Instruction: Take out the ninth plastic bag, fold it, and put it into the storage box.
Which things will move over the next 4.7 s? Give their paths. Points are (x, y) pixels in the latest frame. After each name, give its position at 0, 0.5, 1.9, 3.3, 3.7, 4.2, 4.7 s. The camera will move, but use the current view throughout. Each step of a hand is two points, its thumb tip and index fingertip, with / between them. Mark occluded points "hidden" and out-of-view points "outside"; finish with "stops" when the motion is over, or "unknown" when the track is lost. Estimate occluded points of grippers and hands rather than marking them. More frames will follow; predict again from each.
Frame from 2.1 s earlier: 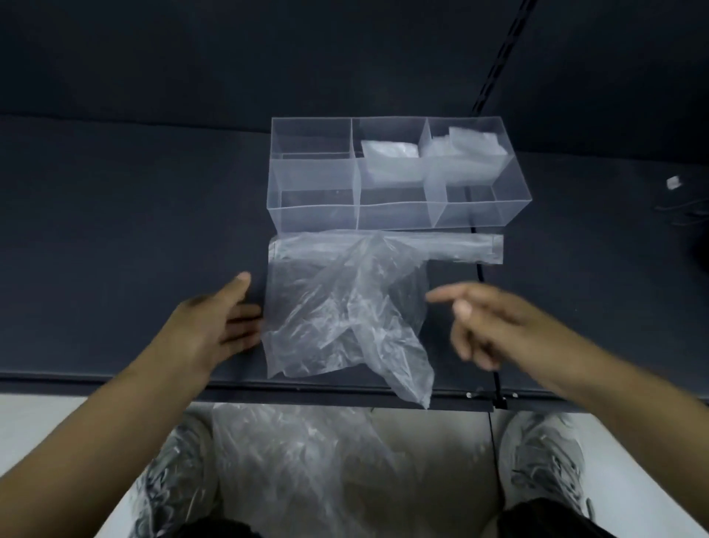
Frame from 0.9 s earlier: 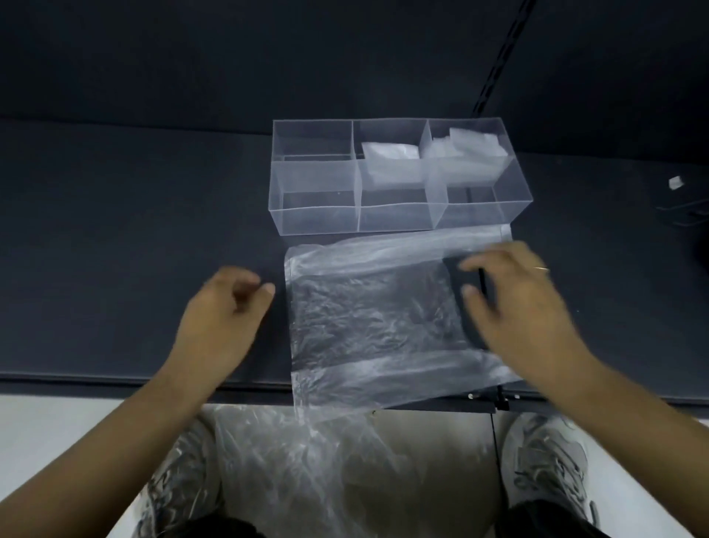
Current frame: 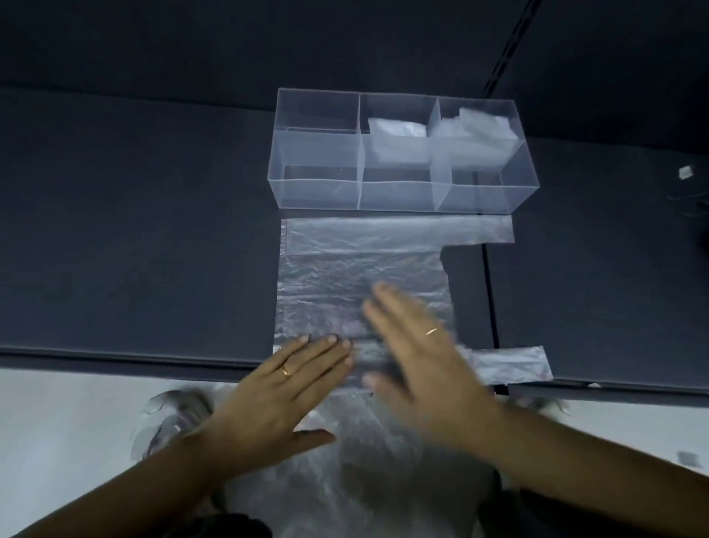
translucent plastic bag: (366, 297) (356, 284) (368, 269) (375, 266) stops
left hand: (340, 419)/(351, 353) (293, 336)/(306, 326) (342, 304)/(323, 254) (337, 310)/(346, 274) (327, 305)/(342, 286) (281, 250)/(289, 261) (339, 318)/(310, 257)
right hand: (364, 365)/(368, 296) (445, 346)/(434, 341) (408, 234)/(407, 210) (445, 288)/(447, 279) (415, 297)/(401, 285) (434, 242)/(437, 264) (439, 241)/(440, 240)

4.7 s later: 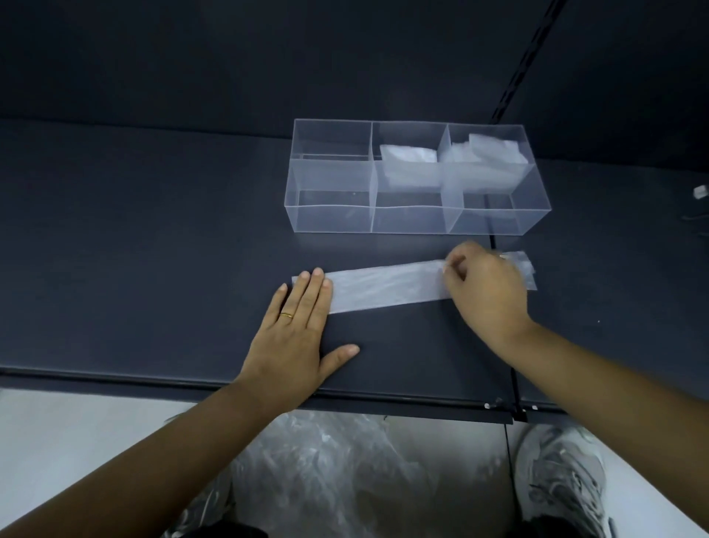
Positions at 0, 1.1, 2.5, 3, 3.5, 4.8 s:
translucent plastic bag: (390, 285) (410, 285) (406, 305) (413, 318) (368, 303) (360, 298)
left hand: (353, 342)/(324, 279) (352, 342)/(326, 289) (481, 386)/(465, 309) (501, 344)/(523, 328) (395, 294)/(417, 292) (367, 315)/(373, 326)
right hand: (451, 264)/(453, 262) (521, 269)/(523, 261) (531, 332)/(537, 343) (518, 318)/(497, 341) (408, 348)/(402, 329) (389, 338)/(373, 305)

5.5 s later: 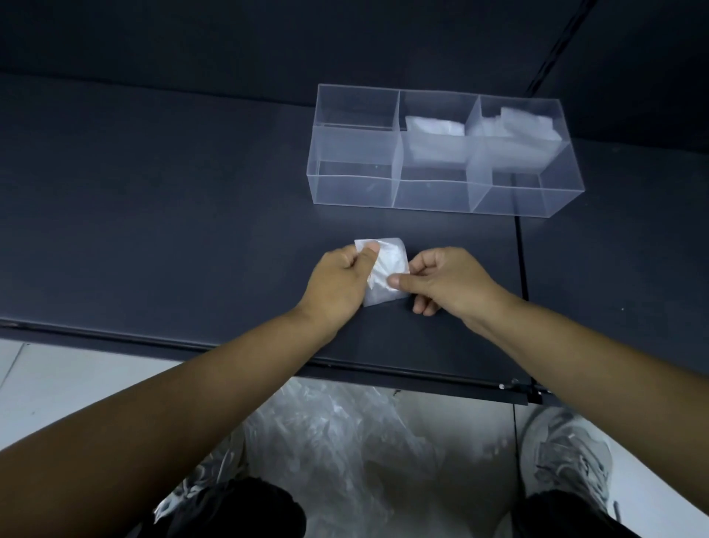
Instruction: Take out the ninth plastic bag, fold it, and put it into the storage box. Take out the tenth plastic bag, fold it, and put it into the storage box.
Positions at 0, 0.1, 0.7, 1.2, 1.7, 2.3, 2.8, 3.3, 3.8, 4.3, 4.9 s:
translucent plastic bag: (384, 268) (384, 268) (381, 274) (385, 272) (418, 230) (457, 123) (446, 126) stops
translucent plastic bag: (327, 438) (327, 438) (327, 438) (327, 438) (327, 438) (327, 438) (296, 491) (322, 530) (422, 352) (461, 338) (431, 360)
left hand: (372, 242)/(373, 269) (370, 243)/(372, 247) (379, 290)/(353, 243) (369, 265)/(353, 235) (413, 216)/(423, 223) (383, 224)/(371, 166) (320, 340)/(305, 283) (316, 335)/(305, 284) (365, 296)/(368, 296) (385, 225)/(427, 267) (379, 289)/(387, 281)
right hand: (386, 280)/(399, 281) (386, 281)/(401, 282) (391, 276)/(400, 282) (391, 285)/(417, 279) (424, 236)/(425, 218) (452, 118)/(472, 109) (323, 476)/(321, 453) outside/(339, 532) (448, 246)/(450, 277) (409, 329)/(405, 266) (513, 234)/(491, 273)

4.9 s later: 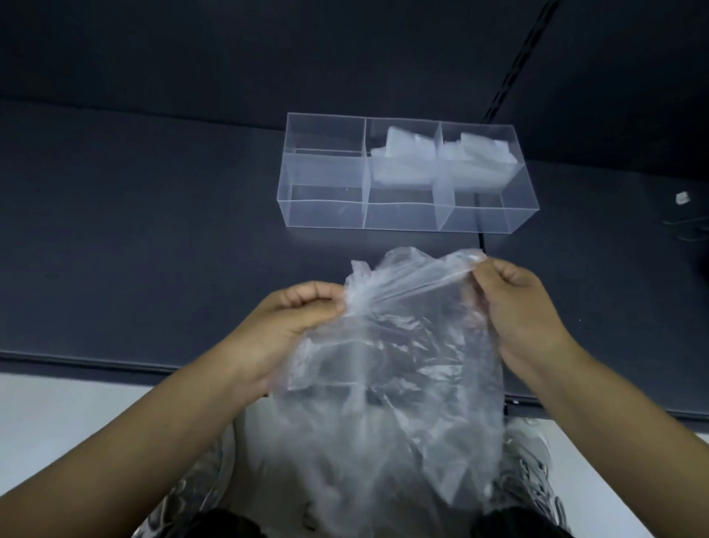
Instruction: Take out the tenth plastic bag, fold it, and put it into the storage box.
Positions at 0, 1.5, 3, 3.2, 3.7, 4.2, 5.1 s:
translucent plastic bag: (393, 377) (328, 341) (325, 333) (325, 335) (328, 332) (347, 328) (367, 332)
left hand: (345, 308)/(352, 301) (282, 237)/(286, 271) (252, 237)/(259, 263) (254, 237)/(262, 262) (244, 236)/(253, 268) (256, 239)/(256, 274) (311, 262)/(306, 266)
right hand: (472, 253)/(453, 290) (458, 281)/(458, 288) (436, 311)/(473, 264) (444, 306)/(469, 282) (495, 246)/(475, 253) (503, 253)/(503, 241) (504, 244)/(503, 239)

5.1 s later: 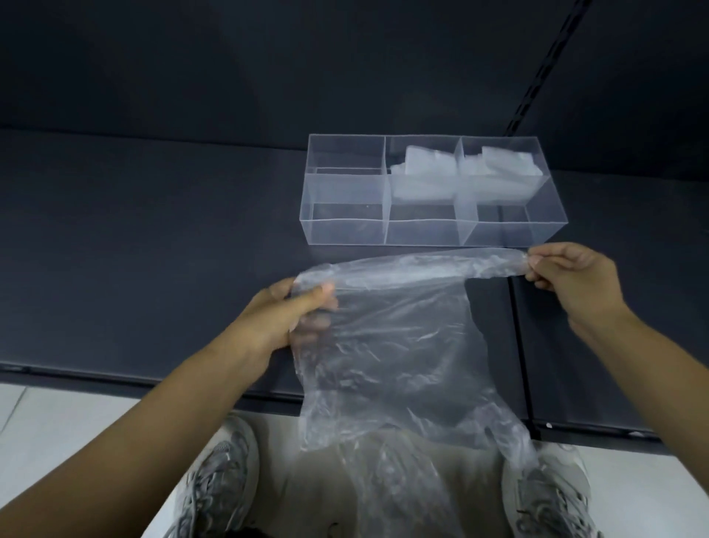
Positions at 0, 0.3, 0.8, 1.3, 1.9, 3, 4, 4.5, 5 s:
translucent plastic bag: (390, 349) (382, 346) (381, 331) (388, 323) (378, 313) (401, 329) (401, 318) (398, 313) (435, 348)
left hand: (334, 282)/(329, 283) (307, 253)/(314, 266) (281, 273)/(274, 253) (345, 362)/(319, 309) (345, 357)/(317, 307) (364, 325)/(344, 275) (374, 417)/(367, 349) (352, 362)/(362, 339) (312, 337)/(334, 339)
right hand: (531, 259)/(530, 254) (526, 257)/(524, 252) (516, 284)/(507, 290) (516, 397)/(515, 397) (535, 352)/(535, 351) (454, 299)/(452, 271) (409, 371)/(414, 363) (379, 402)/(390, 321) (527, 368)/(523, 383)

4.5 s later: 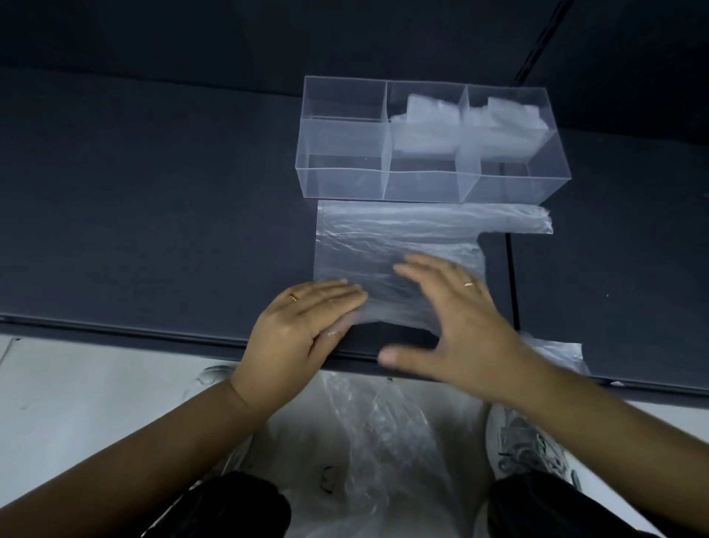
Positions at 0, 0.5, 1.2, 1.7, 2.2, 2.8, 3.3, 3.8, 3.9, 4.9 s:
translucent plastic bag: (397, 266) (431, 303) (430, 302) (396, 275) (399, 274) (407, 277) (409, 267) (404, 259) (404, 258) (423, 249)
left hand: (350, 312)/(360, 291) (310, 285)/(331, 289) (366, 306)/(359, 289) (308, 266)/(311, 256) (367, 295)/(349, 239) (369, 316)/(332, 243) (379, 333)/(375, 282) (345, 292)/(361, 277) (326, 273)/(339, 264) (378, 302)/(353, 248)
right hand: (378, 349)/(388, 273) (522, 319)/(516, 334) (505, 299)/(499, 307) (537, 257)/(536, 255) (543, 247)/(543, 228) (473, 287)/(485, 246) (460, 298)/(464, 304) (445, 283)/(434, 274) (463, 267)/(455, 270) (368, 295)/(369, 241)

